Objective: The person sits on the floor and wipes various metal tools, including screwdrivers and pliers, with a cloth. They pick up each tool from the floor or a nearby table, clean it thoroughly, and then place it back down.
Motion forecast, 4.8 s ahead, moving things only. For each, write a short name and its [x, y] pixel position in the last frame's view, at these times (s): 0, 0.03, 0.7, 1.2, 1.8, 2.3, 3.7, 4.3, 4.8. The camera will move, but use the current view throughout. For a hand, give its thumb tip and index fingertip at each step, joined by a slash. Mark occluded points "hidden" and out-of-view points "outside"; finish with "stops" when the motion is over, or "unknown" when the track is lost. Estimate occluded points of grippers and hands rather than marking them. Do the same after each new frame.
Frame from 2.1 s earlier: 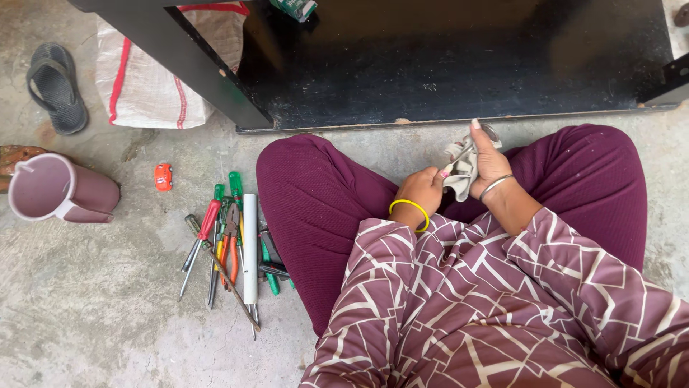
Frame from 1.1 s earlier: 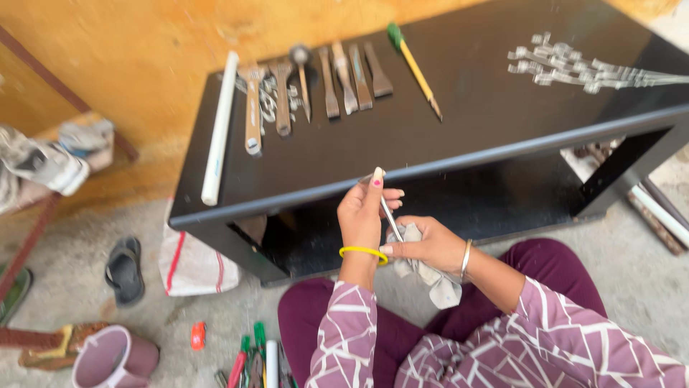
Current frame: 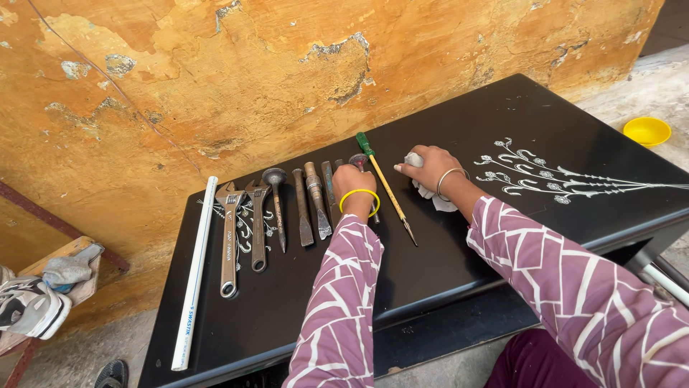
grey-white cloth rag: [431, 188] [429, 187] [419, 188] [418, 188] [416, 188] [417, 186] outside outside outside
metal spike with round head: [364, 179] [364, 179] [359, 170] [357, 168] [355, 167] [349, 169] hidden hidden hidden
left hand: [365, 173]/[359, 175] [364, 173]/[359, 175] [370, 171]/[362, 173] [368, 171]/[361, 169] [368, 171]/[358, 167] [361, 178]/[351, 175] outside outside outside
right hand: [397, 167]/[411, 158] [397, 167]/[410, 159] [394, 170]/[407, 164] [392, 171]/[406, 165] [393, 172]/[405, 166] [393, 173]/[404, 165] outside outside outside

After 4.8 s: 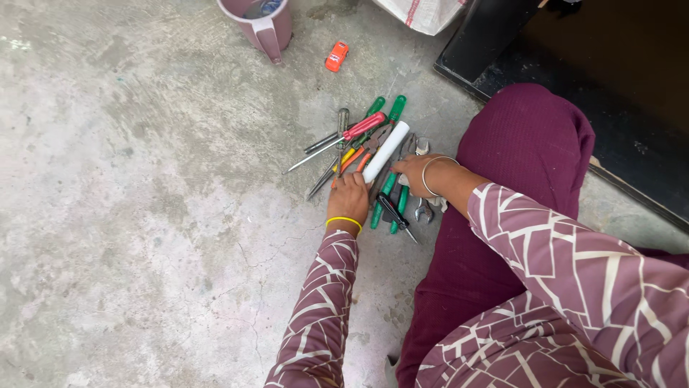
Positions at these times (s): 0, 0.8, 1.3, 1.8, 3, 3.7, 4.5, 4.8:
grey-white cloth rag: [418, 183] [418, 181] [418, 181] [405, 166] [684, 158] [659, 255] outside [683, 285]
short dark steel chisel rod: [322, 142] [343, 140] [339, 146] [339, 147] hidden hidden [647, 245] [627, 222]
short white plastic pipe: [379, 162] [365, 191] stops
red-handled screwdriver: [343, 137] [354, 144] [351, 143] [354, 156] [354, 169] stops
screwdriver with smoky clear handle: [342, 134] [349, 139] [349, 136] [349, 144] [342, 157] stops
left hand: [369, 183]/[353, 179] [334, 142]/[324, 139] [332, 150]/[328, 147] [338, 164]/[329, 153] outside outside/[645, 196] [650, 210]/[643, 217] [638, 197]/[627, 200]
right hand: [417, 190]/[394, 169] [409, 188]/[399, 165] [407, 186]/[397, 162] [406, 174]/[396, 146] [683, 138]/[672, 135] [658, 194]/[642, 192] outside/[686, 229] [666, 238]/[656, 244]

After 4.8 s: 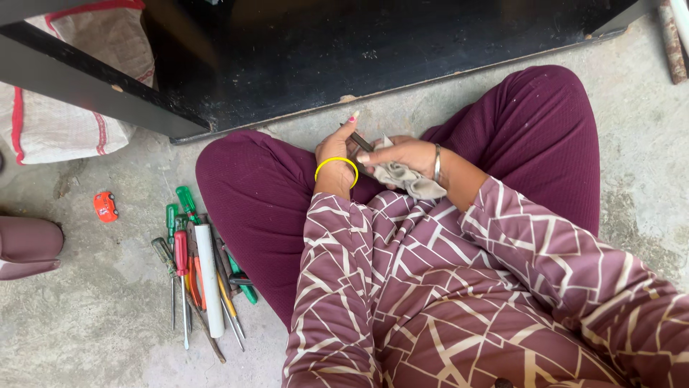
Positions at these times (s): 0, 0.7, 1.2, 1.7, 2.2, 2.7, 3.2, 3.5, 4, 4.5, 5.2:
grey-white cloth rag: [407, 178] [419, 174] [415, 178] [417, 177] [414, 176] [415, 173] [412, 172] [409, 180] [401, 148] [412, 154] [426, 126]
short dark steel chisel rod: [364, 144] [380, 146] [376, 147] [378, 148] [377, 148] [381, 150] [379, 148] [364, 141] [392, 130] [371, 132] [374, 134]
left hand: [354, 120]/[357, 124] [369, 132]/[377, 129] [363, 131]/[368, 129] [362, 130]/[371, 128] [365, 132]/[372, 130] [372, 134]/[378, 134] [372, 135]/[379, 134] [346, 126]/[361, 126] [377, 136]/[386, 146] [340, 122]/[347, 126] [335, 121]/[349, 120]
right hand: [364, 157]/[368, 163] [380, 147]/[374, 155] [374, 149]/[369, 158] [376, 146]/[370, 156] [375, 146]/[371, 152] [380, 139]/[374, 148] [380, 138]/[373, 149] [373, 148]/[369, 157] [406, 106]/[401, 113] [393, 120]/[398, 124] [426, 102]/[444, 83]

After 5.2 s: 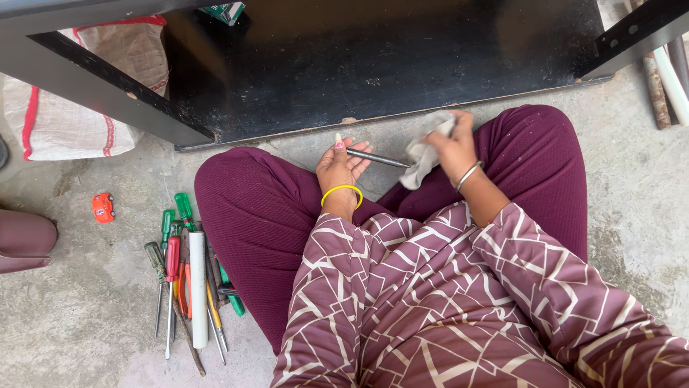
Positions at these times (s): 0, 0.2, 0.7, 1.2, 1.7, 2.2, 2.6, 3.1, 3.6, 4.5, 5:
grey-white cloth rag: [425, 153] [394, 182] [393, 188] [402, 191] [401, 190] [404, 197] [410, 200] stops
short dark steel chisel rod: [375, 157] [368, 165] [387, 172] [388, 175] [395, 178] [392, 177] [376, 170] [367, 163] [379, 168] [392, 194] [394, 182]
left hand: [339, 142]/[352, 141] [348, 144]/[359, 144] [373, 150]/[383, 153] [371, 150]/[384, 154] [371, 152]/[382, 154] [369, 154]/[380, 154] [352, 142]/[357, 150] [338, 140]/[348, 145] [353, 141]/[361, 149] [378, 153]/[386, 159] [365, 150]/[380, 150]
right hand: [427, 131]/[444, 115] [378, 181]/[379, 148] [379, 178]/[375, 172] [380, 161]/[371, 167] [384, 159]/[372, 163] [383, 173]/[375, 172] [387, 180]/[381, 180] [387, 178]/[383, 181] [386, 171]/[380, 180] [382, 169]/[376, 170] [383, 168]/[378, 171]

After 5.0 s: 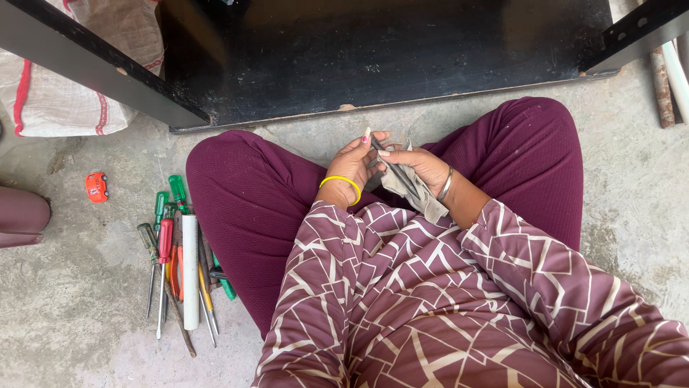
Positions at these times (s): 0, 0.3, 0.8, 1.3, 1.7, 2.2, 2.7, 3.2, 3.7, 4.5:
grey-white cloth rag: [411, 185] [411, 195] [410, 188] [406, 191] [406, 184] [429, 156] [401, 155] [402, 170] [399, 200] [406, 186]
short dark steel chisel rod: [395, 168] [374, 164] [394, 180] [384, 172] [388, 163] [402, 146] [399, 128] [408, 135] [375, 163] [399, 185]
left hand: [366, 135]/[381, 136] [352, 128]/[356, 139] [374, 139]/[379, 141] [362, 138]/[370, 141] [361, 135]/[367, 137] [383, 152]/[382, 154] [380, 148]/[385, 164] [386, 145]/[384, 170] [367, 135]/[380, 137] [378, 145]/[390, 143]
right hand: [385, 154]/[379, 157] [380, 172]/[376, 170] [383, 159]/[377, 160] [377, 164]/[377, 168] [383, 154]/[380, 154] [427, 120]/[425, 123] [411, 117]/[405, 120] [397, 126]/[398, 134] [363, 184]/[362, 177] [377, 168]/[378, 167]

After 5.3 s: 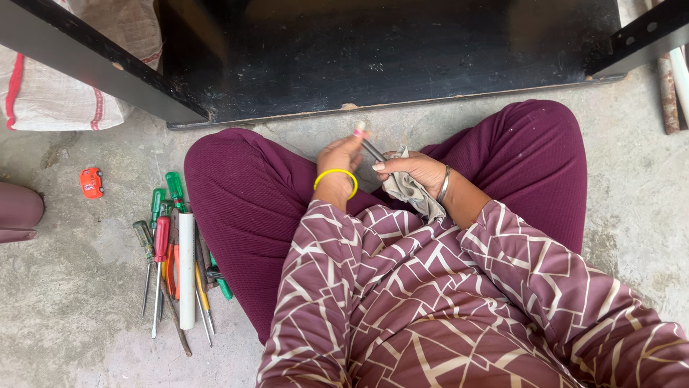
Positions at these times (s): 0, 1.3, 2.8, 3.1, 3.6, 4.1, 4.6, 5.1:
grey-white cloth rag: [411, 188] [398, 83] [346, 102] [369, 74] [413, 98] [410, 134] [421, 142] [409, 136]
short dark steel chisel rod: [376, 154] [385, 77] [312, 61] [366, 65] [407, 97] [374, 103] [368, 125] [383, 121]
left hand: [362, 132]/[364, 136] outside [298, 31]/[307, 43] [341, 4]/[348, 16] [380, 29]/[374, 37] [367, 70]/[353, 95] [348, 107]/[341, 122] [373, 138]/[371, 147]
right hand: [379, 166]/[382, 167] [337, 20]/[333, 21] [314, 72]/[313, 77] [339, 36]/[331, 44] [368, 48]/[361, 55] [372, 107]/[371, 113] [390, 128]/[390, 122] [418, 90]/[406, 112]

